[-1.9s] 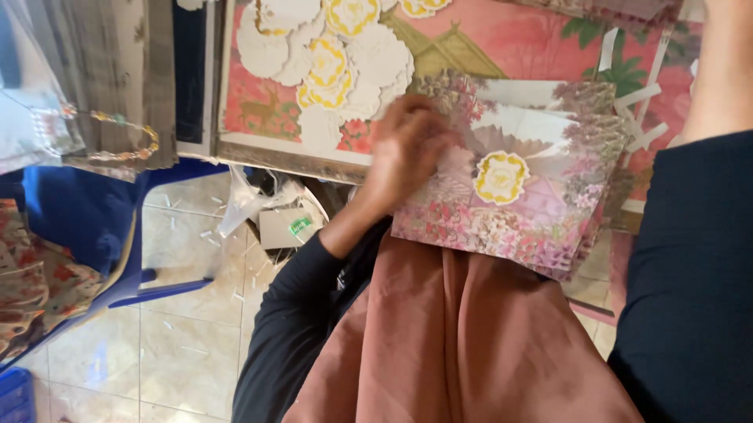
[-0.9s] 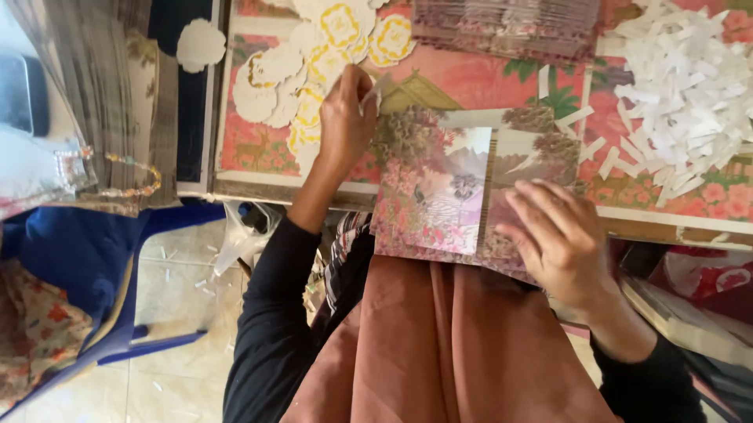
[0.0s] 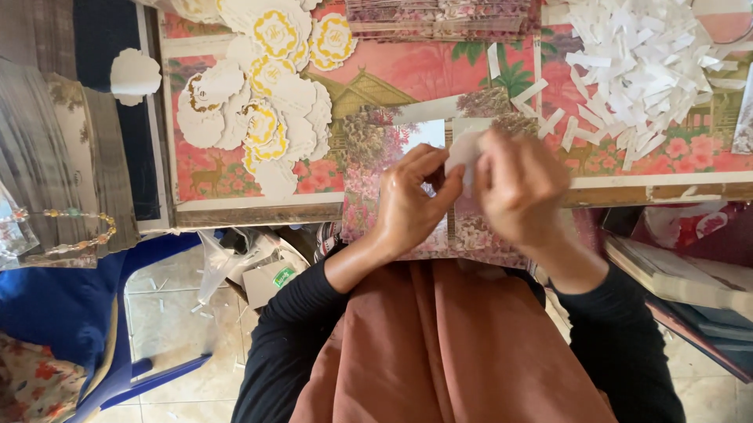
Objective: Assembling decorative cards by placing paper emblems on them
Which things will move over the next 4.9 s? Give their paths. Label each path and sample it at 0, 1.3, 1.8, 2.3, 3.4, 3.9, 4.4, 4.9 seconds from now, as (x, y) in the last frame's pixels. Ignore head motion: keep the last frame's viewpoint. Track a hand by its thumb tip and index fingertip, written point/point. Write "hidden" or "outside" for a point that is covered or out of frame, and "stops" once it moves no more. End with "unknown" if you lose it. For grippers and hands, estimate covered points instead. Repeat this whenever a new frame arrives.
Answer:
white and gold paper emblem: (464, 155) (448, 185) (450, 188) (450, 188) hidden hidden hidden hidden
white and gold paper emblem: (332, 41) (332, 41) (332, 41) (339, 39) (324, 41) (460, 162) (467, 165) (468, 162)
left hand: (455, 168)/(454, 164) (436, 189)/(416, 199) (395, 151)/(378, 157) (347, 57)/(330, 41) (298, 53)/(304, 53) (454, 185)/(453, 184) (455, 183)/(456, 171) (454, 179)/(456, 161)
right hand: (498, 141)/(495, 138) (460, 181)/(462, 167) unknown

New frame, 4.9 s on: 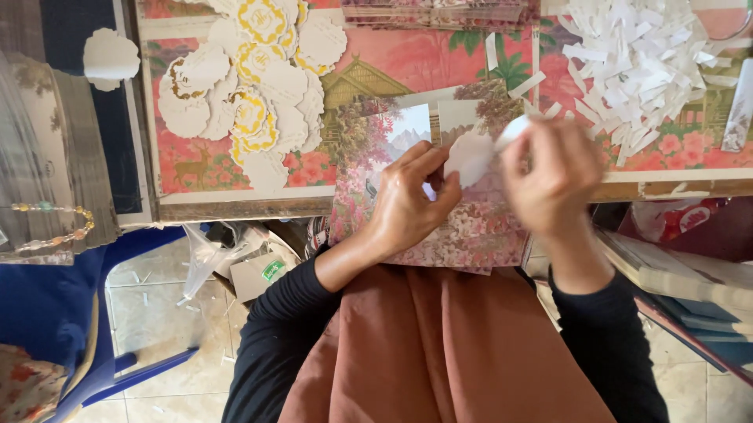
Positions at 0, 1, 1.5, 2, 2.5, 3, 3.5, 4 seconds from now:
white and gold paper emblem: (468, 157) (433, 172) (434, 170) (434, 170) hidden hidden hidden hidden
white and gold paper emblem: hidden hidden hidden (324, 25) (378, 86) (457, 161) (433, 159) (427, 173)
left hand: (452, 175)/(454, 155) (424, 176)/(404, 188) (360, 92)/(351, 94) (327, 42)/(308, 10) (373, 99)/(358, 104) (464, 179)/(463, 174) (429, 169)/(420, 167) (402, 170)/(398, 179)
right hand: (531, 127)/(527, 126) (447, 170)/(453, 150) (458, 74)/(479, 61) unknown

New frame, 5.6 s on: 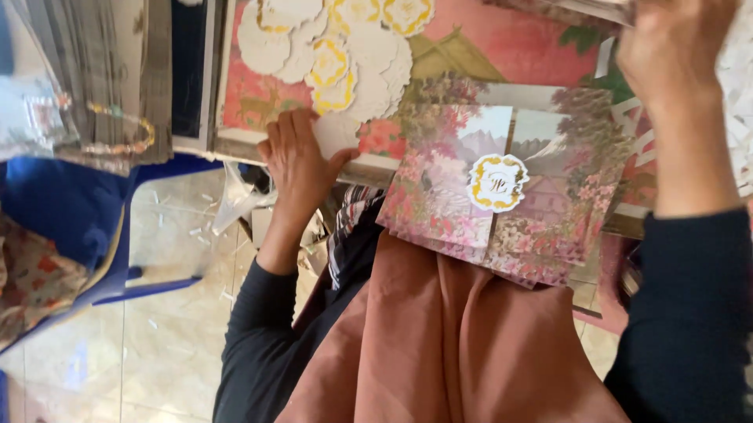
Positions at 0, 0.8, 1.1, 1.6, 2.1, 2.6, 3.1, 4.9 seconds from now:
white and gold paper emblem: hidden hidden (353, 76) (348, 88) (621, 187) (626, 174) (568, 165) (525, 195)
left hand: (356, 154)/(312, 126) (311, 136)/(323, 97) (303, 101)/(333, 70) (340, 111)/(348, 50) (526, 180)/(518, 178) (540, 173)/(525, 182) (492, 175)/(487, 165) (348, 86)/(356, 19)

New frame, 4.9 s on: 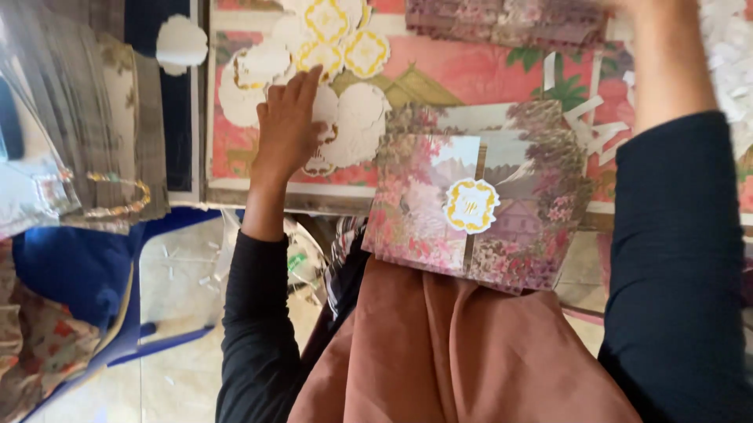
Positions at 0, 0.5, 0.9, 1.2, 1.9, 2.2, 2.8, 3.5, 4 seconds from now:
floral gatefold card: hidden hidden hidden (621, 149) (467, 190) (467, 190) (467, 190) (476, 203) (463, 205)
white and gold paper emblem: hidden (310, 101) (277, 117) (298, 115) (477, 194) (499, 197) (516, 177) (522, 164) (520, 179)
left hand: (319, 126)/(317, 67) (312, 98)/(305, 99) (275, 116)/(264, 117) (294, 131)/(272, 122) (473, 210)/(477, 194) (495, 212)/(504, 198) (491, 218)/(490, 176) (495, 187)/(484, 178) (440, 195)/(441, 159)

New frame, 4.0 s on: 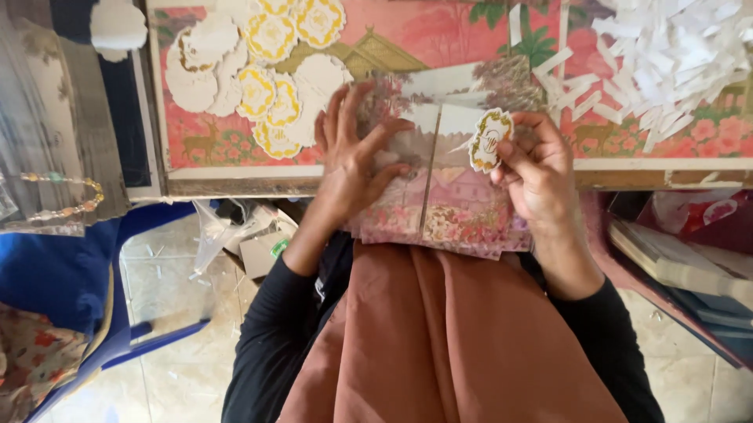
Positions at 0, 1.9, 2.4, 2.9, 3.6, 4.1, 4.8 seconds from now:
floral gatefold card: (433, 173) (450, 139) (450, 139) (450, 139) hidden hidden hidden
white and gold paper emblem: (491, 140) (448, 139) (448, 139) (448, 139) hidden hidden hidden
white and gold paper emblem: hidden hidden hidden hidden hidden outside (448, 129)
left hand: (411, 164)/(407, 125) (429, 163)/(430, 150) (432, 151)/(434, 138) (436, 136)/(442, 127) (321, 88)/(319, 53) (305, 21)/(287, 19) (447, 151)/(443, 156)

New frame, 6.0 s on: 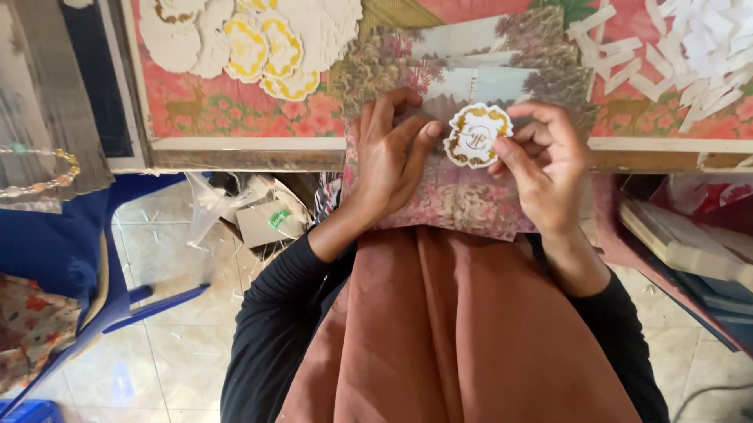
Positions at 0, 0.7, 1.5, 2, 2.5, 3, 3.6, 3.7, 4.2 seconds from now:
floral gatefold card: hidden hidden hidden hidden outside (437, 158) (421, 181) stops
white and gold paper emblem: (478, 135) (463, 143) (460, 146) (459, 146) (459, 146) hidden hidden hidden hidden
left hand: (438, 128)/(434, 134) (453, 148)/(430, 146) (444, 145)/(428, 152) (442, 145)/(419, 138) (148, 53)/(132, 27) outside (459, 136)/(458, 124) (470, 144)/(473, 129) (447, 146)/(446, 144)
right hand: (497, 139)/(512, 113) (483, 140)/(492, 121) (482, 141)/(488, 126) (524, 33)/(539, 26) outside (507, 216)/(481, 177) (473, 117)/(483, 96) (479, 122)/(491, 98) (607, 67)/(604, 74)

